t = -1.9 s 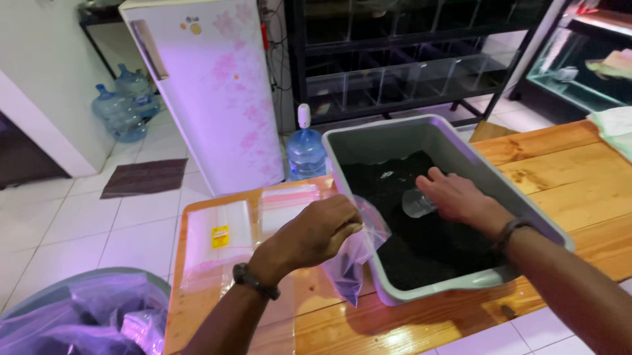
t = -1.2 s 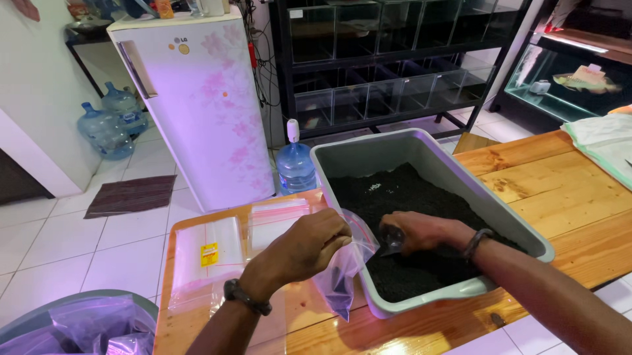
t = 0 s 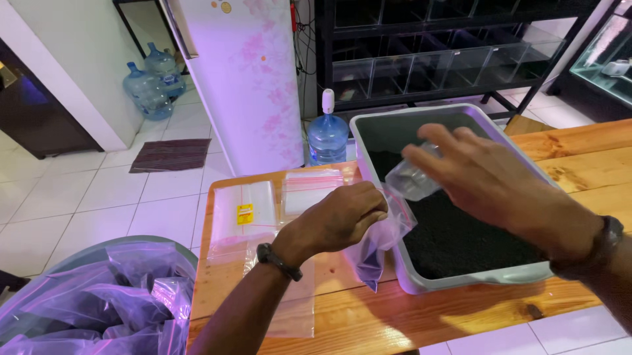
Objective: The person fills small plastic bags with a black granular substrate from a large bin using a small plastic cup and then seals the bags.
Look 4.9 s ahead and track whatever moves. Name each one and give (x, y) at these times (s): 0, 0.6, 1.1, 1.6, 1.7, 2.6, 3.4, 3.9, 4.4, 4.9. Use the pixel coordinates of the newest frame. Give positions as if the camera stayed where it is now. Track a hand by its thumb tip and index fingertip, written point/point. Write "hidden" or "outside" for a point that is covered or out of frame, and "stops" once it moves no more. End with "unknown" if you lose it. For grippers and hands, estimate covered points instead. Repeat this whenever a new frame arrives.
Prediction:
clear plastic scoop cup: (415, 176) (449, 229) (435, 221) (429, 175) (419, 180) (447, 197) (435, 215) (430, 175) (401, 183) (445, 183)
right hand: (454, 168)/(413, 156) (467, 237)/(444, 215) (442, 245)/(424, 221) (446, 203)/(427, 156) (443, 195)/(418, 160) (477, 207)/(454, 181) (439, 232)/(424, 212) (445, 203)/(428, 157) (422, 180)/(398, 172) (468, 201)/(452, 167)

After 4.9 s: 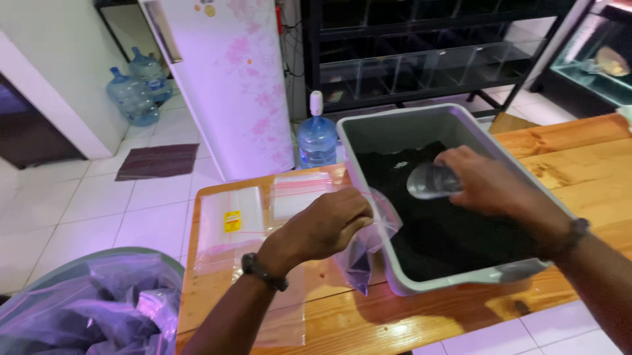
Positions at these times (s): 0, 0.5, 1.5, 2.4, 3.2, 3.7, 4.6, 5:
clear plastic scoop cup: (432, 181) (430, 223) (398, 186) (445, 191) (424, 229) (420, 187) (378, 187) (434, 186)
right hand: (455, 199)/(438, 165) (444, 223)/(422, 206) (434, 193)/(396, 163) (471, 197)/(453, 178) (428, 240)/(410, 219) (428, 214)/(414, 176) (406, 181)/(383, 171) (467, 182)/(445, 174)

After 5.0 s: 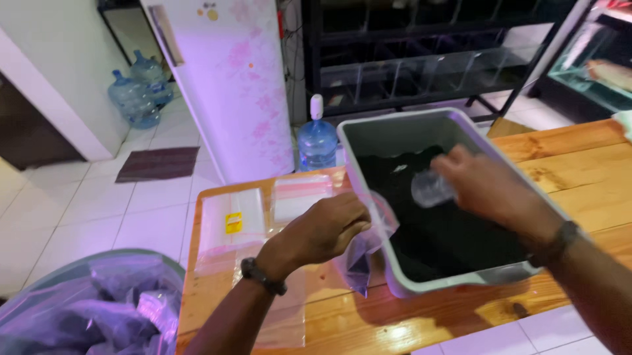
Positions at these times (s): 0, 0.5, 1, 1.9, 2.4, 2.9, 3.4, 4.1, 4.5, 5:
clear plastic scoop cup: (433, 187) (431, 232) (427, 210) (388, 184) (442, 192) (414, 215) stops
zip bag with black substrate: (361, 250) (364, 250) (364, 250) (363, 249) (361, 249) (356, 246) (354, 241) (268, 263) (255, 268) (258, 272)
left hand: (368, 225)/(365, 228) (370, 226)/(366, 230) (369, 226)/(366, 230) (366, 228)/(368, 226) (368, 228)/(366, 230) (331, 209)/(349, 192) (328, 203)/(330, 202) (234, 233)/(237, 235) (224, 246)/(220, 228) (232, 245)/(238, 243)
right hand: (466, 184)/(443, 176) (450, 234)/(432, 225) (438, 237)/(415, 205) (402, 185)/(376, 178) (442, 223)/(456, 176) (389, 244)/(388, 225) (398, 222)/(393, 220) (316, 226)/(314, 222) (294, 235)/(291, 212) (299, 229)/(289, 232)

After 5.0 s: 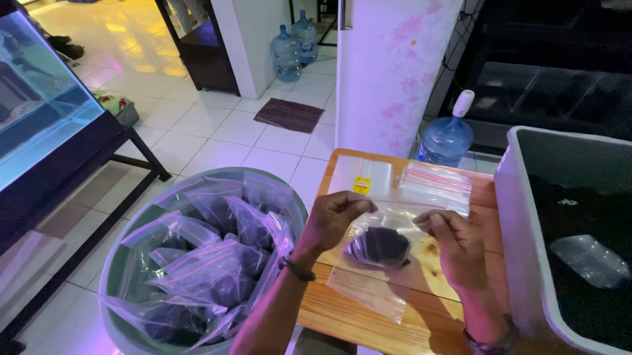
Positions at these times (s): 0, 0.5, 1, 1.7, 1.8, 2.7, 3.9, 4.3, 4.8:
left hand: (372, 203)/(376, 204) (373, 202)/(378, 204) (383, 218)/(379, 209) (383, 206)/(386, 201) (382, 206)/(385, 200) (388, 207)/(387, 197) (387, 210)/(382, 196) (379, 208)/(375, 193) (348, 199)/(337, 176)
right hand: (434, 215)/(422, 214) (425, 209)/(411, 211) (409, 218)/(407, 215) (412, 205)/(413, 196) (413, 206)/(413, 198) (397, 209)/(392, 208) (396, 211)/(391, 211) (397, 210)/(393, 211) (401, 207)/(396, 207)

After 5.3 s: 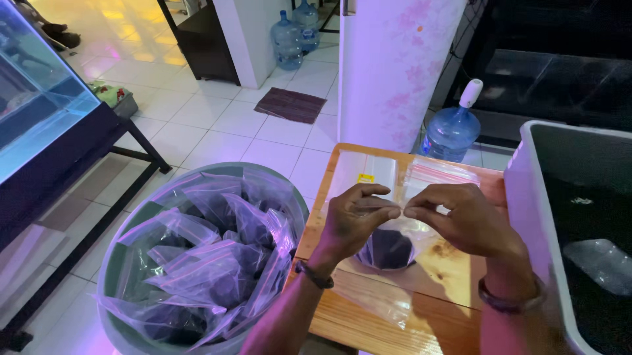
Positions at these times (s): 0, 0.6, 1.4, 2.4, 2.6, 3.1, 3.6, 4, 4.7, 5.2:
zip bag with black substrate: (390, 242) (390, 238) (386, 236) (329, 233) (277, 241) (190, 251) (192, 218) (207, 220) (230, 220) (225, 218)
left hand: (401, 213)/(389, 192) (386, 207)/(375, 189) (368, 219)/(369, 215) (298, 215)/(299, 207) (245, 225)/(249, 221) (151, 232)/(151, 235) (167, 207)/(166, 207) (194, 201)/(196, 203) (226, 199)/(225, 198) (219, 195)/(222, 194)
right hand: (409, 212)/(408, 211) (436, 212)/(450, 217) (424, 222)/(426, 193) (372, 202)/(382, 217) (326, 213)/(329, 219) (228, 219)/(230, 218) (214, 188)/(217, 189) (225, 213)/(234, 225) (238, 228)/(245, 237) (235, 223)/(237, 237)

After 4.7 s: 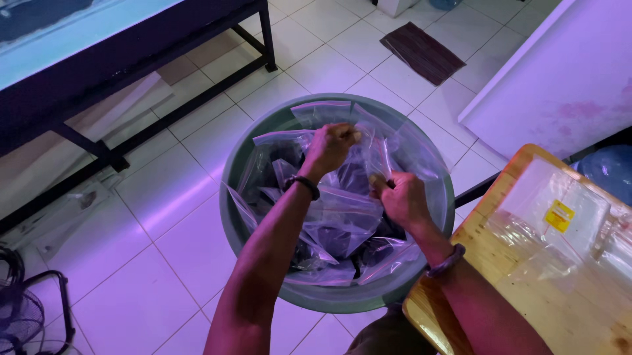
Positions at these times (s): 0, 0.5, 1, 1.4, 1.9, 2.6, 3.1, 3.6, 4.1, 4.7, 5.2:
zip bag with black substrate: (359, 166) (360, 163) (360, 162) (362, 166) (375, 173) hidden hidden hidden hidden hidden hidden
empty clear zip bag: (528, 258) (528, 258) (528, 258) (528, 258) (528, 258) (528, 258) (513, 294) (534, 310) (607, 308) (610, 303) (593, 296)
left hand: (360, 139)/(358, 138) (359, 133)/(360, 133) (359, 153)/(344, 152) (362, 168)/(349, 165) (383, 160)/(376, 155) (579, 250)/(571, 244) (537, 252)/(535, 229) (620, 286)/outside outside outside/(629, 293) (623, 291)/(617, 282)
right hand: (369, 180)/(371, 193) (372, 175)/(368, 191) (374, 180)/(382, 195) (366, 185)/(374, 193) (391, 173)/(400, 177) (567, 245)/(562, 242) (602, 283)/(614, 262) (620, 294)/(621, 288) outside (631, 306)/(627, 310) (616, 298)/(630, 300)

